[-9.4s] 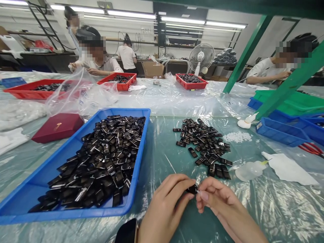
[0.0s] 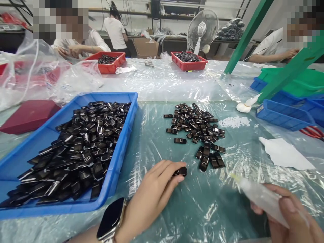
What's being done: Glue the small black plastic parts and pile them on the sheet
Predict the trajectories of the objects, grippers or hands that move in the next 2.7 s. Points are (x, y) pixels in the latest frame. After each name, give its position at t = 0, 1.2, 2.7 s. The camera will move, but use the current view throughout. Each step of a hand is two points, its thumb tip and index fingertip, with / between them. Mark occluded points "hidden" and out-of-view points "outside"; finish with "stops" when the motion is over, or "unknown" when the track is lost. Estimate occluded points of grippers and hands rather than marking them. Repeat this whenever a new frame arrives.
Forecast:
left hand: (182, 177)/(189, 169) (184, 182)/(189, 175) (175, 160)/(179, 143)

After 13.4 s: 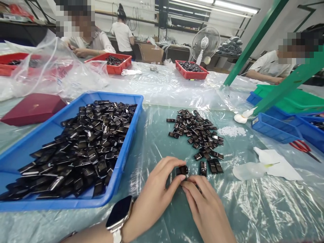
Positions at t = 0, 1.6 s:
left hand: (182, 173)/(188, 166) (154, 153)/(169, 127)
right hand: (189, 189)/(179, 188) (291, 179)/(304, 174)

